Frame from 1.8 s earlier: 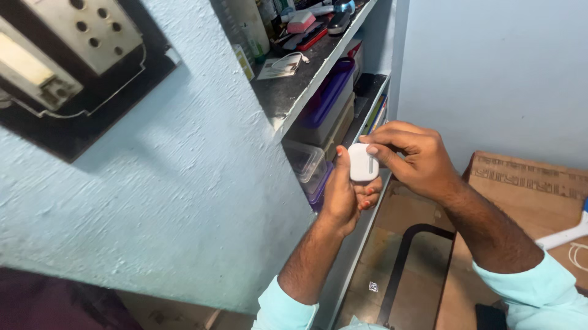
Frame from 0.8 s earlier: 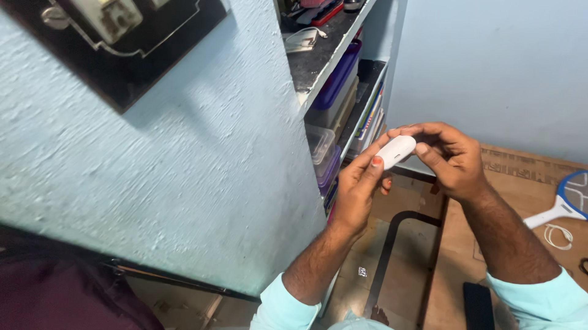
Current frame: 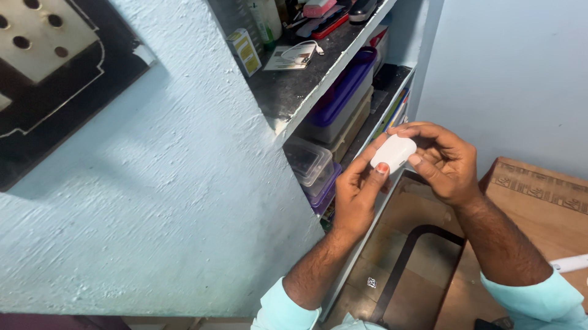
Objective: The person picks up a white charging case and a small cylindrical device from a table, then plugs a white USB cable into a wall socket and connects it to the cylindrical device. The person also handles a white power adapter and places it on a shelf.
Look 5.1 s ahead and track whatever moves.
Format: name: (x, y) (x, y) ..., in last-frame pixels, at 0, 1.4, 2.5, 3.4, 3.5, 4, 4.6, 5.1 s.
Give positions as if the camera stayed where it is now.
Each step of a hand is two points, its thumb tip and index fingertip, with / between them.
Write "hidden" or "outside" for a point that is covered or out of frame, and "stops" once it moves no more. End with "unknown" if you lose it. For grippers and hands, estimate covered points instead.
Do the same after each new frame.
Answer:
white earbud charging case: (393, 153) (357, 140) (349, 143) (346, 149) (344, 152) (325, 205) outside outside
small blue cylindrical speaker: outside outside outside outside outside (398, 34) (354, 318) outside
black oval earbud case: (363, 9) (363, 9) hidden outside outside (438, 50) outside outside
left hand: (385, 167)/(383, 137) (355, 147)/(349, 130) (348, 150)/(341, 133) (347, 157)/(337, 138) (345, 160)/(335, 142) (325, 205)/(329, 189) outside/(290, 318) outside
right hand: (411, 155)/(405, 133) (378, 23)/outside outside outside outside (392, 50)/(414, 14) (358, 283)/(399, 274) outside

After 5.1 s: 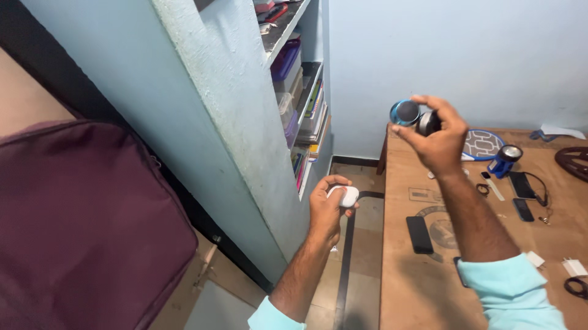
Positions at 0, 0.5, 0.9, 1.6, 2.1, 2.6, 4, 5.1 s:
white earbud charging case: (344, 195) (450, 256) (555, 320) outside outside hidden outside outside
small blue cylindrical speaker: (405, 114) (484, 233) outside outside outside outside (519, 328) (517, 285)
black oval earbud case: (428, 123) (528, 251) outside outside outside outside (531, 296) hidden
left hand: (343, 189)/(346, 180) (452, 238)/(444, 225) (558, 296)/(541, 283) outside outside outside outside outside
right hand: (393, 125)/(414, 101) (468, 239)/(493, 213) (578, 313)/outside outside outside outside (518, 309)/(515, 296) (503, 295)/(501, 280)

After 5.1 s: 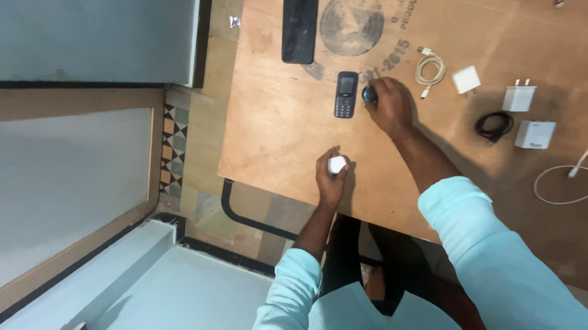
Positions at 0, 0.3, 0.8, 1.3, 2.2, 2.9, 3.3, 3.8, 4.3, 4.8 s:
white earbud charging case: (337, 165) (338, 168) (347, 160) (362, 131) (335, 139) stops
small blue cylindrical speaker: (369, 94) (373, 89) (354, 106) stops
left hand: (347, 166)/(334, 149) (344, 171)/(328, 153) (337, 157)/(342, 148) (337, 163)/(344, 161) (338, 177)/(342, 173) (540, 219)/(549, 183) unknown
right hand: (366, 104)/(370, 81) (368, 102)/(374, 75) (353, 163)/(350, 152) (367, 134)/(371, 127) (418, 156)/(419, 153) outside unknown

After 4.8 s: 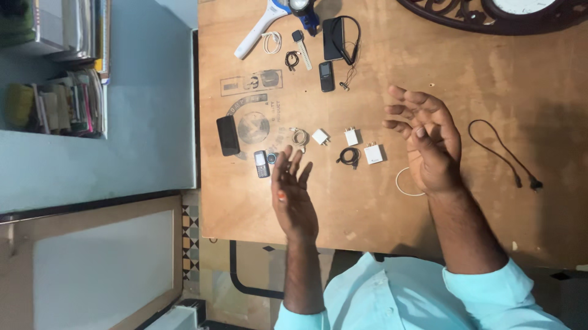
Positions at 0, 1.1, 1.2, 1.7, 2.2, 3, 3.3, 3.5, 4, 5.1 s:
white power adapter: (352, 137) (352, 137) (352, 137) (353, 128) (348, 147) (267, 295) outside outside outside outside
left hand: (279, 193)/(282, 152) (348, 179)/(352, 173) (348, 181)/(353, 176) (346, 182)/(353, 178) (340, 178)/(344, 173) (269, 264)/(265, 249) outside/(212, 320) outside outside outside
right hand: (418, 128)/(410, 96) (371, 146)/(376, 135) (363, 148)/(370, 134) (357, 141)/(360, 122) (353, 157)/(360, 139) (296, 233)/(282, 215) (238, 296)/(224, 277) outside outside outside

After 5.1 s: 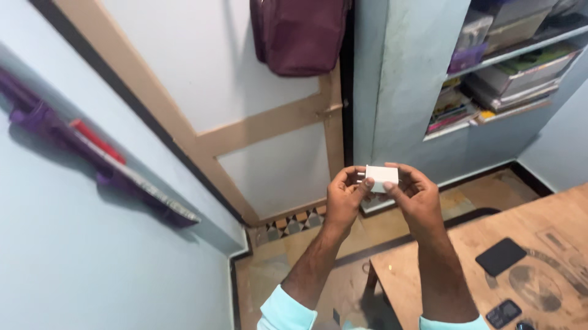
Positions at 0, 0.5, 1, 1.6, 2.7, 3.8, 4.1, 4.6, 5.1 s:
white power adapter: (381, 179) (413, 129) (410, 58) outside hidden hidden hidden hidden hidden
left hand: (372, 180)/(369, 171) (401, 130)/(403, 120) (392, 65)/(400, 49) outside outside outside (409, 6)/outside (394, 68)/(424, 57) (461, 160)/(515, 159)
right hand: (386, 183)/(387, 166) (410, 139)/(423, 122) (408, 62)/(420, 53) outside outside outside outside (514, 127)/(516, 109) (577, 305)/outside

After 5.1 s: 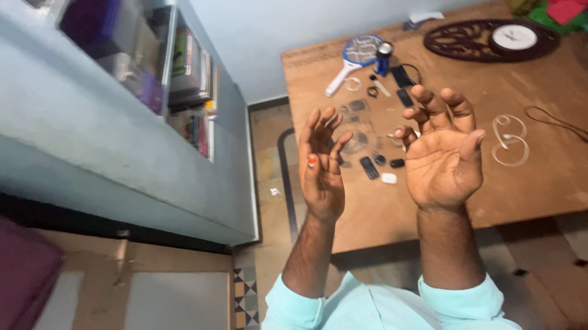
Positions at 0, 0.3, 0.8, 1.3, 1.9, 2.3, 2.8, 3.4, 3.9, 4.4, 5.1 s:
left hand: (312, 158)/(315, 113) (443, 157)/(437, 113) (574, 156)/(555, 118) (581, 92)/outside (539, 62)/(551, 50) (523, 55)/(534, 49) outside/(579, 35) (551, 78)/(547, 81) (503, 131)/(504, 134) (489, 150)/(489, 154) (513, 152)/(501, 144)
right hand: (484, 135)/(443, 102) outside/(548, 122) outside outside outside outside outside outside (530, 126)/(526, 124) (513, 140)/(511, 135) (519, 141)/(519, 143)

